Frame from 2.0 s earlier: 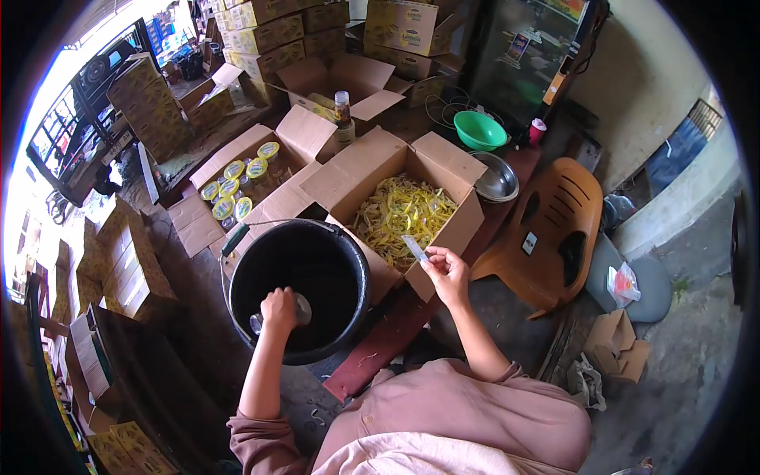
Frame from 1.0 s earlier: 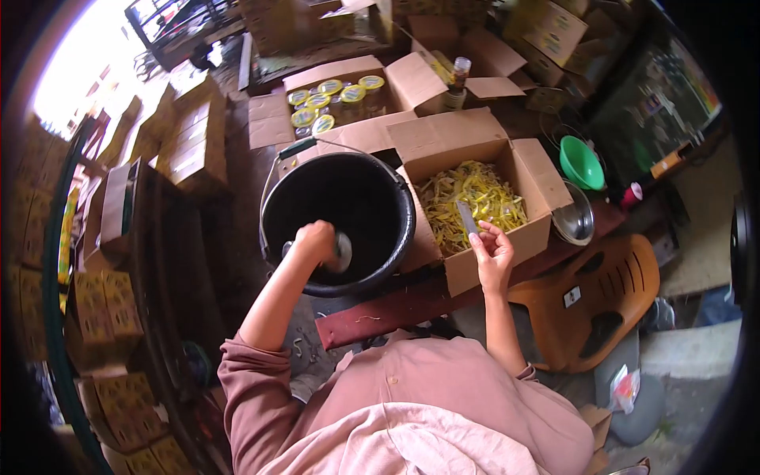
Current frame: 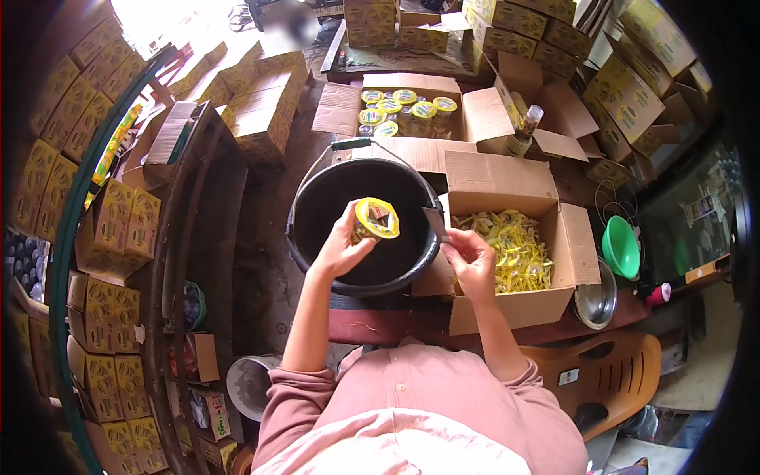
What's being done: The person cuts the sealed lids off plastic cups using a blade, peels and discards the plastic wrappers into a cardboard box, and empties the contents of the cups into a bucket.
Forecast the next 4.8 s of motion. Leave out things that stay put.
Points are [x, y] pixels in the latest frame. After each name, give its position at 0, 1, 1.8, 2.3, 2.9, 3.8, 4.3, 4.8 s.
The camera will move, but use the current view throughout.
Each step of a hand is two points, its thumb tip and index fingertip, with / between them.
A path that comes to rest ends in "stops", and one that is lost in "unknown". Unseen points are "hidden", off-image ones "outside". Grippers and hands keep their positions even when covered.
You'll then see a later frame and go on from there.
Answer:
flat metal blade: [436, 224] [388, 211] [387, 206] [394, 202] [394, 206] [395, 216] [387, 212] [389, 198]
left hand: [376, 239]/[374, 208] [380, 229]/[356, 194] [384, 227]/[363, 196] [387, 229]/[368, 194] [380, 234]/[365, 203] [387, 252]/[387, 213] [376, 260]/[395, 231] [399, 235]/[375, 189]
right hand: [442, 245]/[446, 229] [418, 221]/[407, 206] [413, 221]/[400, 204] [416, 221]/[403, 197] [417, 220]/[405, 199] [417, 218]/[407, 204] [409, 214]/[396, 189] [414, 201]/[399, 169]

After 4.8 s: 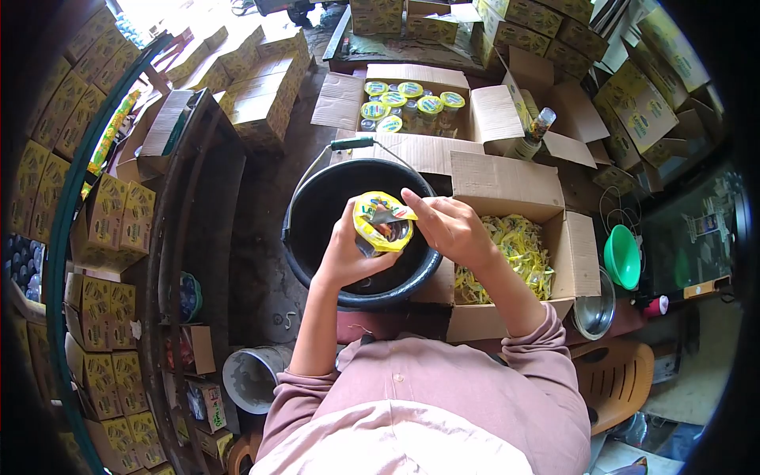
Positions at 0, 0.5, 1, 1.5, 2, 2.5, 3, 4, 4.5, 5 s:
clear plastic cup with yellow rim: [381, 226] [387, 231] [387, 245] [385, 229] [394, 244] [397, 247] [402, 228] [406, 242] [395, 232] [387, 247]
flat metal blade: [392, 216] [394, 222] [405, 218] [414, 215] [417, 225] [403, 225] [409, 211] [414, 226] [473, 201] [452, 278]
left hand: [401, 253]/[376, 202] [397, 258]/[388, 211] [389, 279]/[407, 237] [400, 266]/[392, 206] [402, 278]/[412, 243] [395, 287]/[419, 254] [421, 253]/[402, 203] [415, 284]/[424, 230] [412, 266]/[408, 220] [402, 260]/[383, 223]
right hand: [418, 219]/[404, 187] [423, 221]/[406, 191] [425, 219]/[413, 191] [434, 217]/[420, 185] [428, 224]/[416, 197] [429, 234]/[414, 220] [433, 221]/[415, 196] [445, 233]/[436, 219] [473, 222]/[484, 195] [448, 294]/[463, 272]

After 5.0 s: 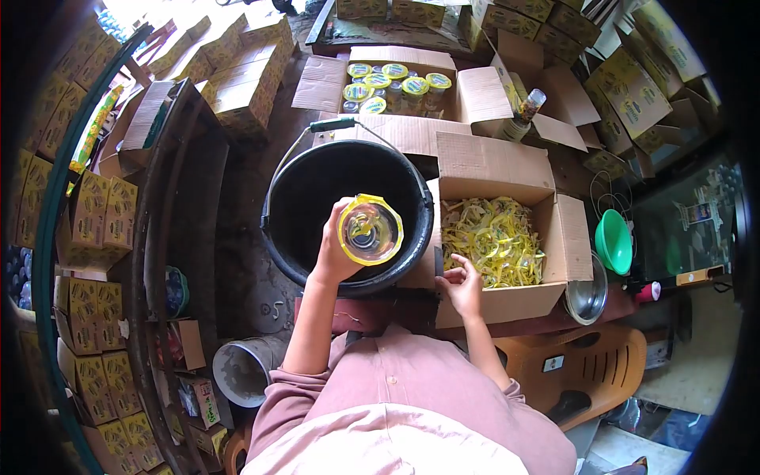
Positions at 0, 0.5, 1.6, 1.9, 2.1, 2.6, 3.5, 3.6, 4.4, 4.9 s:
clear plastic cup with yellow rim: [369, 230] [370, 229] [379, 233] [381, 234] [378, 230] [380, 234] [379, 234] [385, 240] [364, 216] [367, 217]
left hand: [386, 244]/[364, 205] [388, 247]/[369, 204] [393, 249]/[385, 208] [393, 250]/[388, 210] [390, 252]/[386, 208] [381, 264]/[388, 213] [389, 248]/[388, 209] [389, 251]/[392, 215] [388, 233]/[365, 194] [384, 236]/[360, 192]
right hand: [436, 279]/[451, 256] [441, 278]/[455, 256] [407, 201]/[410, 197] [398, 208]/[399, 195] [395, 205]/[397, 197] [405, 192]/[407, 189] [392, 240]/[391, 226] [388, 239]/[387, 228] [466, 268]/[480, 252] [444, 274]/[454, 254]

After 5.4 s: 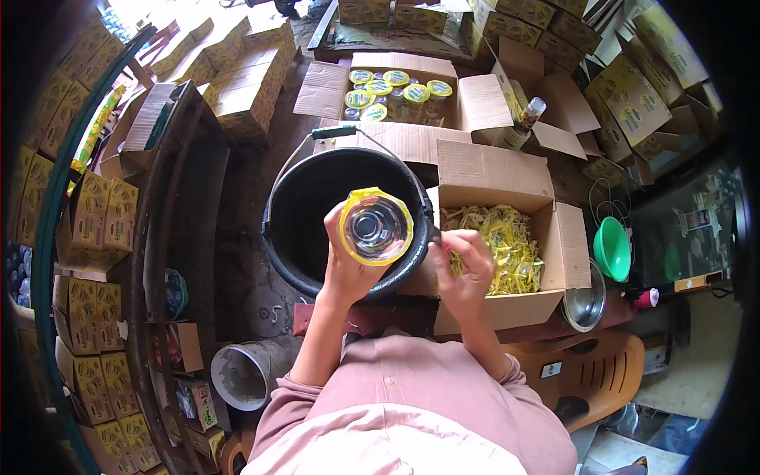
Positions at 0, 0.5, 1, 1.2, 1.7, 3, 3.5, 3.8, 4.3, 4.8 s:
clear plastic cup with yellow rim: [375, 227] [372, 232] [379, 234] [374, 234] [381, 240] [381, 249] [381, 251] [386, 256] [382, 252] [389, 259]
flat metal blade: [435, 235] [403, 234] [397, 217] [394, 214] [392, 216] [391, 239] [397, 227] [393, 226] [395, 244] [398, 243]
left hand: [403, 245]/[355, 202] [400, 250]/[348, 204] [398, 250]/[355, 207] [400, 256]/[350, 205] [402, 263]/[355, 207] [405, 273]/[361, 209] [401, 283]/[368, 212] [409, 293]/[377, 215] [410, 281]/[368, 212] [410, 293]/[379, 217]
right hand: [433, 245]/[437, 232] [416, 243]/[417, 230] [415, 234]/[415, 218] [415, 234]/[415, 218] [417, 232]/[416, 216] [421, 248]/[425, 238] [418, 248]/[423, 237] [423, 246]/[426, 233] [423, 263]/[429, 261] [423, 258]/[435, 249]

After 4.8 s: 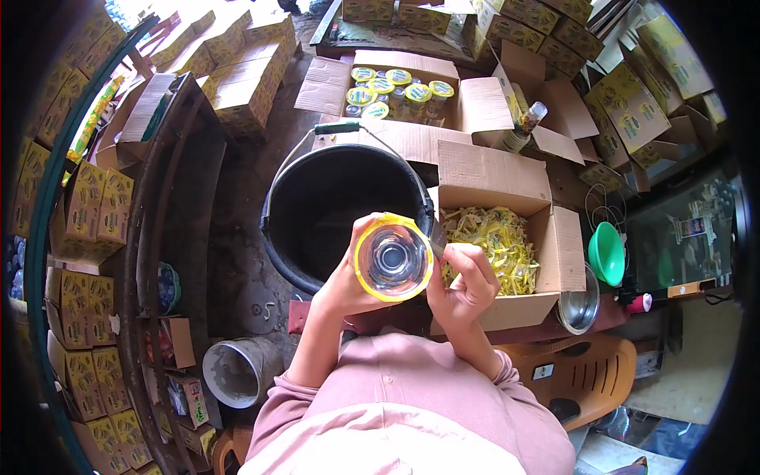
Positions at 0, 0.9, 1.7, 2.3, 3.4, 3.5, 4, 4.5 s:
flat metal blade: [438, 239] [434, 242] [424, 233] [433, 226] [432, 221] [437, 226] [438, 237] [439, 234]
left hand: [413, 292]/[385, 215] [411, 303]/[386, 215] [403, 314]/[412, 232] [403, 281]/[388, 214] [403, 290]/[409, 237] [405, 287]/[407, 234] [409, 286]/[405, 225] [417, 277]/[405, 227]
right hand: [428, 257]/[441, 248] [428, 257]/[436, 251] [424, 248]/[425, 242] [431, 244]/[435, 235] [432, 244]/[435, 230] [432, 250]/[438, 237] stops

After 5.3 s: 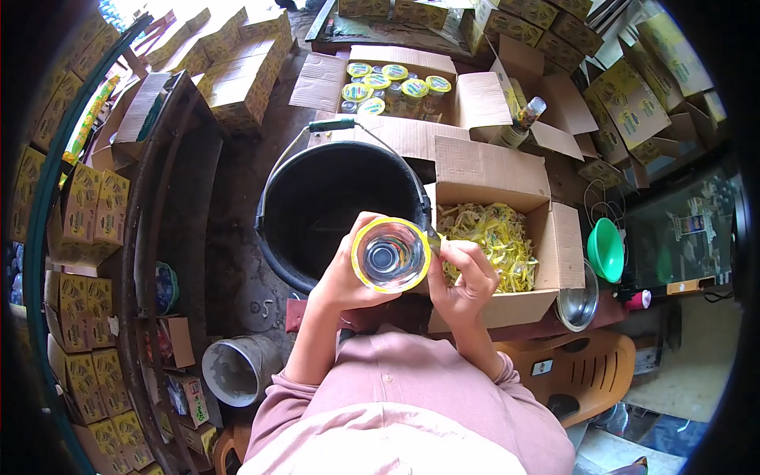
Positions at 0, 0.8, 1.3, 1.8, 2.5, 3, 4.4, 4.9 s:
clear plastic cup with yellow rim: [389, 254] [384, 254] [390, 263] [393, 256] [438, 288] [477, 301] [511, 265] [505, 258]
flat metal blade: [433, 240] [428, 241] [429, 236] [437, 241] [481, 262] [518, 289] [548, 250] [537, 254]
left hand: [410, 286]/[398, 230] [401, 292]/[395, 228] [403, 301]/[401, 236] [421, 288]/[390, 223] [456, 313]/[442, 263] [490, 323]/[483, 277] [526, 292]/[518, 242] [522, 277]/[502, 229]
right hand: [431, 253]/[437, 247] [427, 254]/[432, 248] [425, 253]/[432, 243] [432, 257]/[441, 248] [474, 279]/[484, 272] [509, 307]/[521, 303] [538, 266]/[550, 262] [532, 266]/[543, 260]

